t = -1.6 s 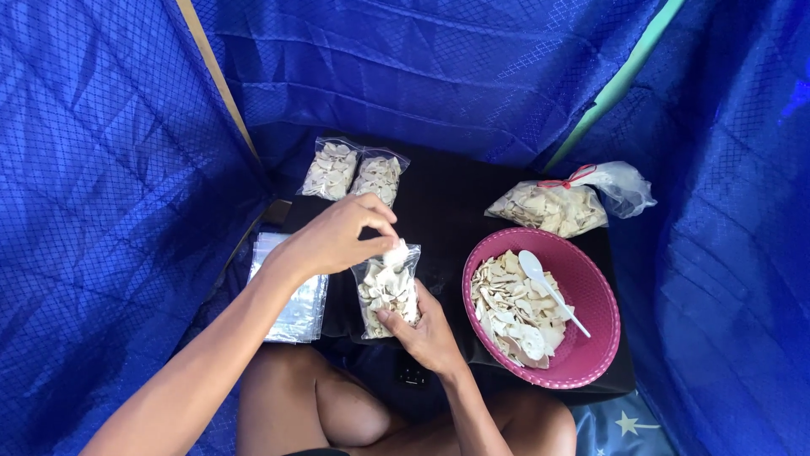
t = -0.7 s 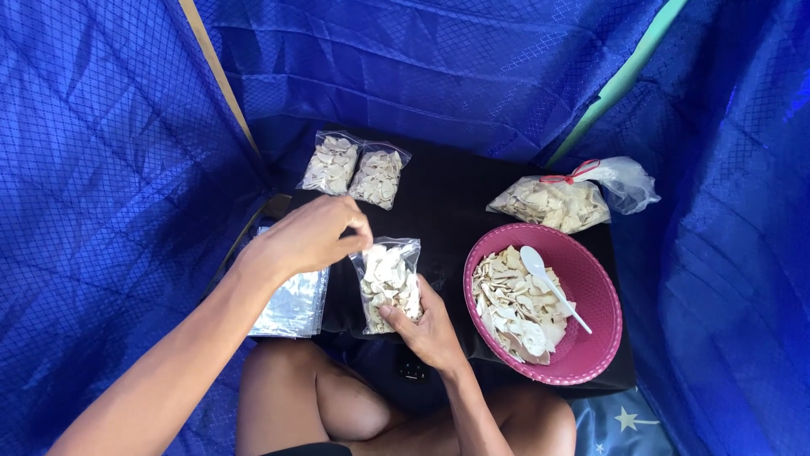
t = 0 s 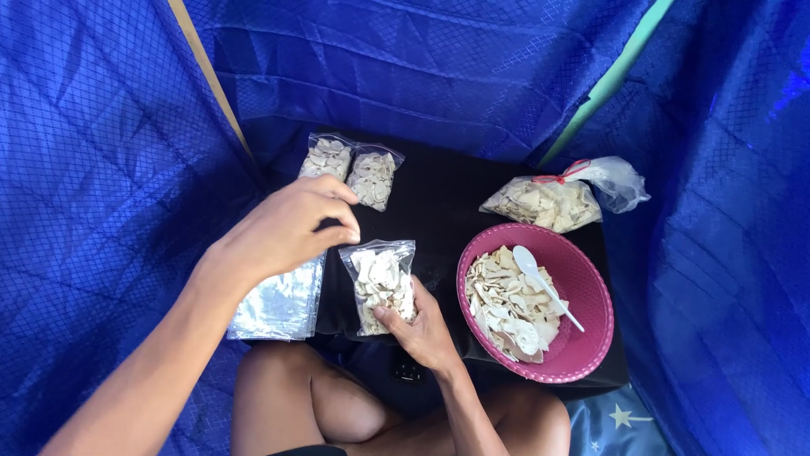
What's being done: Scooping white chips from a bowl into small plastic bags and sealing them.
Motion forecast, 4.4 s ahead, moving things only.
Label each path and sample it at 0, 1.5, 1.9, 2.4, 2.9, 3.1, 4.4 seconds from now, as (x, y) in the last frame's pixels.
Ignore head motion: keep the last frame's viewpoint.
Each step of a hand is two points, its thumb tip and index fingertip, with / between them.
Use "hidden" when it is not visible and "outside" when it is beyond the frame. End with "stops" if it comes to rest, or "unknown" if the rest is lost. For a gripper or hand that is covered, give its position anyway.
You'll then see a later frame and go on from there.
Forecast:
small clear zip bag of white chips: (382, 288) (390, 266) (394, 266) (393, 265) (390, 268) stops
left hand: (355, 235)/(348, 240) (385, 261)/(385, 265) (382, 257)/(385, 266) (373, 247)/(375, 272) (367, 248)/(374, 277) (366, 249)/(377, 277) (393, 273)/(391, 255)
right hand: (369, 313)/(375, 292) (379, 286)/(393, 280) (380, 284)/(397, 280) (374, 286)/(392, 275) (374, 286)/(392, 274) (376, 285)/(394, 276) (372, 296)/(392, 272)

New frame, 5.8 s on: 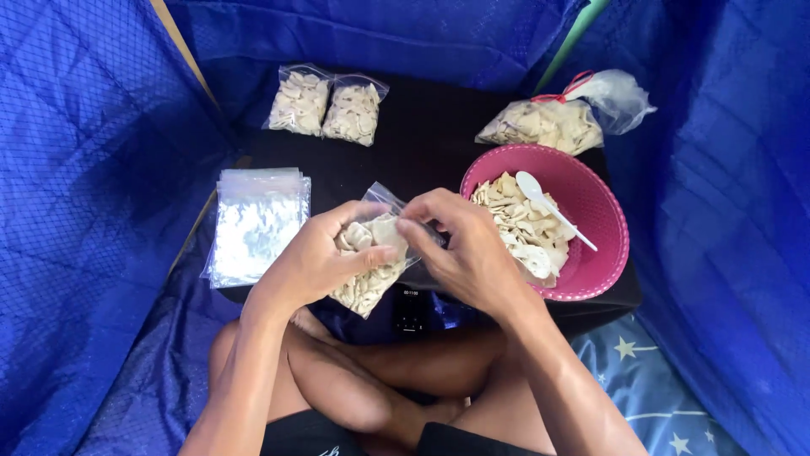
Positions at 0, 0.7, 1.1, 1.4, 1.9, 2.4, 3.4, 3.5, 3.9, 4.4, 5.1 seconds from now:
small clear zip bag of white chips: (373, 253) (394, 275) (408, 276) (415, 272) (423, 229) (434, 226) stops
white plastic spoon: (551, 208) (551, 208) (551, 208) (551, 208) (539, 205) (549, 204) (556, 212) (554, 198) (489, 182) (572, 194) (543, 211)
left hand: (394, 262)/(386, 215) (414, 288)/(412, 238) (427, 292)/(427, 236) (433, 285)/(432, 243) (426, 203)/(436, 201) (439, 202)/(433, 225) (442, 210)/(448, 181) (440, 214)/(447, 182) (443, 216)/(448, 184) stops
right hand: (400, 229)/(404, 227) (444, 262)/(441, 267) (433, 239)/(430, 243) (447, 229)/(435, 242) (557, 225)/(559, 215) (573, 206)/(560, 205) (596, 219)/(573, 220) (596, 209)/(574, 209) (522, 184)/(520, 199) (603, 201)/(599, 210) (567, 215)/(554, 218)

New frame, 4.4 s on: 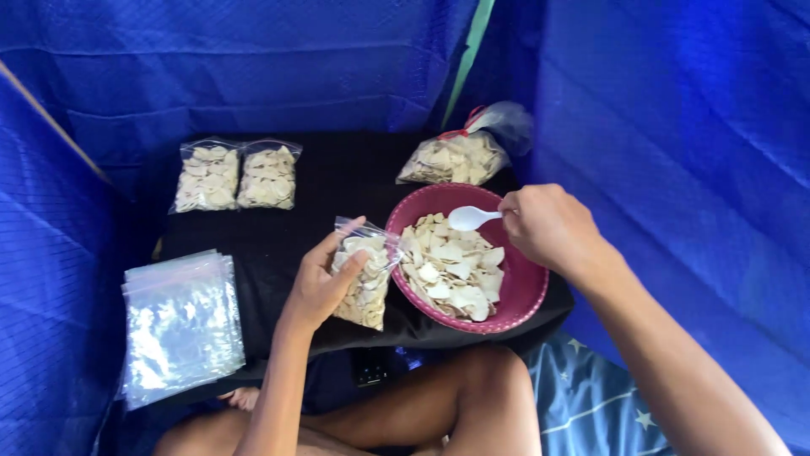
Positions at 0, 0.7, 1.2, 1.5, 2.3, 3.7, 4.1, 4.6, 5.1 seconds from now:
white plastic spoon: (487, 217) (468, 235) (466, 236) (486, 220) (462, 230) (392, 221) (438, 217) (477, 219) (473, 216)
left hand: (370, 260)/(368, 223) (372, 262)/(370, 227) (376, 263)/(372, 227) (379, 263)/(373, 227) (378, 264)/(374, 227) (375, 266)/(375, 254) (378, 266)/(375, 236) stops
right hand: (515, 219)/(514, 227) (488, 236)/(479, 239) (487, 238)/(478, 241) (499, 224)/(496, 227) (482, 235)/(473, 233) (418, 222)/(411, 221) (469, 215)/(465, 218) (491, 215)/(491, 222) (497, 222)/(488, 220)

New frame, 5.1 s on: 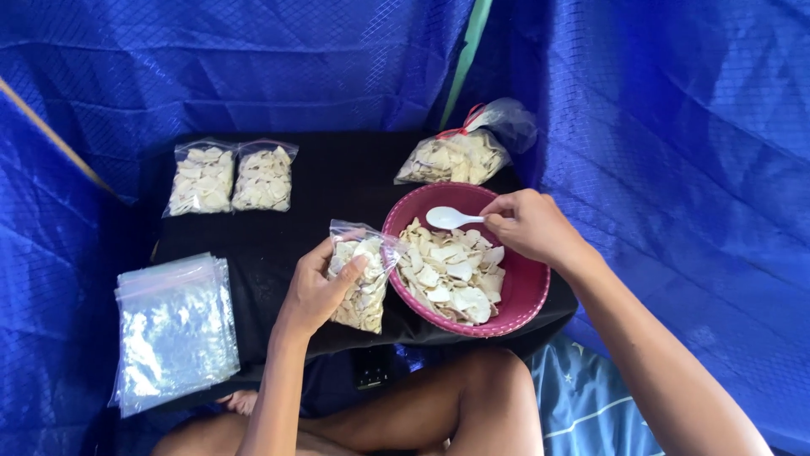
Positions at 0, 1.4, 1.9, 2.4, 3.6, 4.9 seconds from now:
small clear zip bag of white chips: (361, 277) (329, 253) (333, 283) (332, 275) (333, 276) (303, 336)
white plastic spoon: (468, 219) (443, 253) stops
left hand: (370, 264)/(367, 239) (330, 229)/(333, 213) (334, 263)/(340, 246) (335, 252)/(339, 236) (339, 259)/(340, 256) (316, 327)/(317, 296)
right hand: (491, 224)/(483, 223) (368, 325)/(359, 303) (369, 320)/(357, 300) (371, 317)/(357, 296) (371, 316)/(358, 300) (361, 297)/(343, 299)

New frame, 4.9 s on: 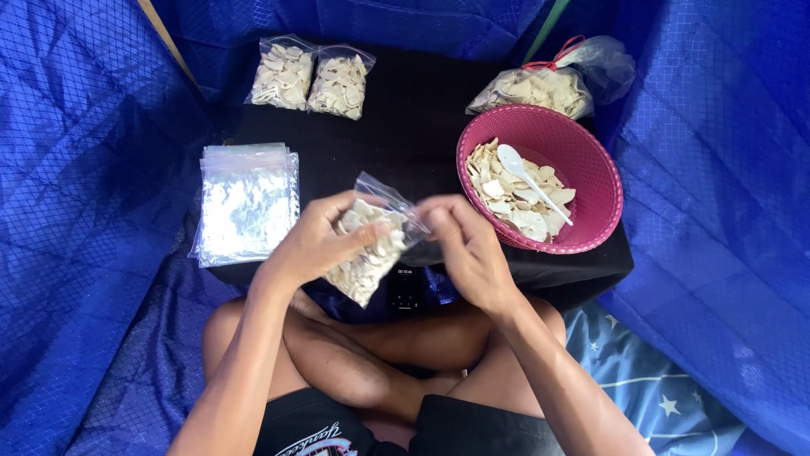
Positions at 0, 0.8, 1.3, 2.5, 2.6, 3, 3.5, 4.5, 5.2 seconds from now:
small clear zip bag of white chips: (371, 241) (376, 232) (376, 235) (419, 215) (425, 214) (422, 214) (423, 216) (429, 211) (431, 211)
white plastic spoon: (529, 181) (529, 181) (529, 181) (533, 198) (535, 191) (564, 171) (553, 191) (562, 190) (556, 205)
left hand: (386, 233)/(387, 208) (388, 221)/(389, 199) (388, 224)/(390, 203) (423, 174)/(439, 177) (430, 180)/(442, 183) (432, 188)/(441, 186) (429, 192)/(440, 189) (439, 186)/(442, 197) (441, 188)/(446, 199)
right hand: (434, 213)/(413, 213) (427, 215)/(414, 198) (425, 220)/(415, 202) (554, 208)/(554, 200) (547, 215)/(542, 207) (583, 169)/(575, 181) (577, 198)/(553, 205) (587, 195)/(579, 224) (575, 208)/(565, 219)

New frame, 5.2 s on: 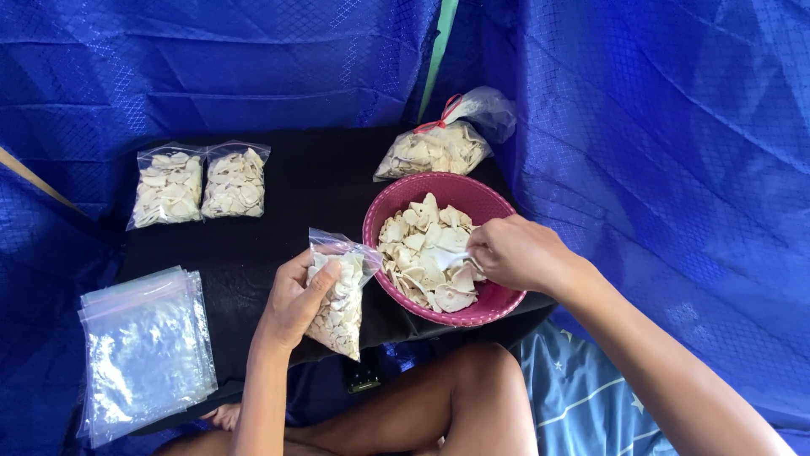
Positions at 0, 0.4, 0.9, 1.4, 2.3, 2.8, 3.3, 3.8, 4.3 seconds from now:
white plastic spoon: (461, 255) (458, 237) (372, 239) (450, 217) (443, 251) (449, 244) (447, 251) (445, 246) (445, 253)
left hand: (341, 269)/(351, 275) (353, 282)/(357, 262) (362, 284)/(361, 273) (351, 273)/(358, 258) (350, 270)/(357, 269) (355, 273)/(354, 284) (357, 273)/(355, 281) (356, 274)/(359, 274) (359, 275)/(357, 281)
right hand: (480, 252)/(477, 261) (490, 234)/(485, 252) (398, 231)/(412, 244) (484, 210)/(482, 214) (470, 247)/(460, 254) (469, 241)/(475, 251) (467, 246)/(461, 248) (457, 242)/(466, 253) (453, 251)/(451, 254)

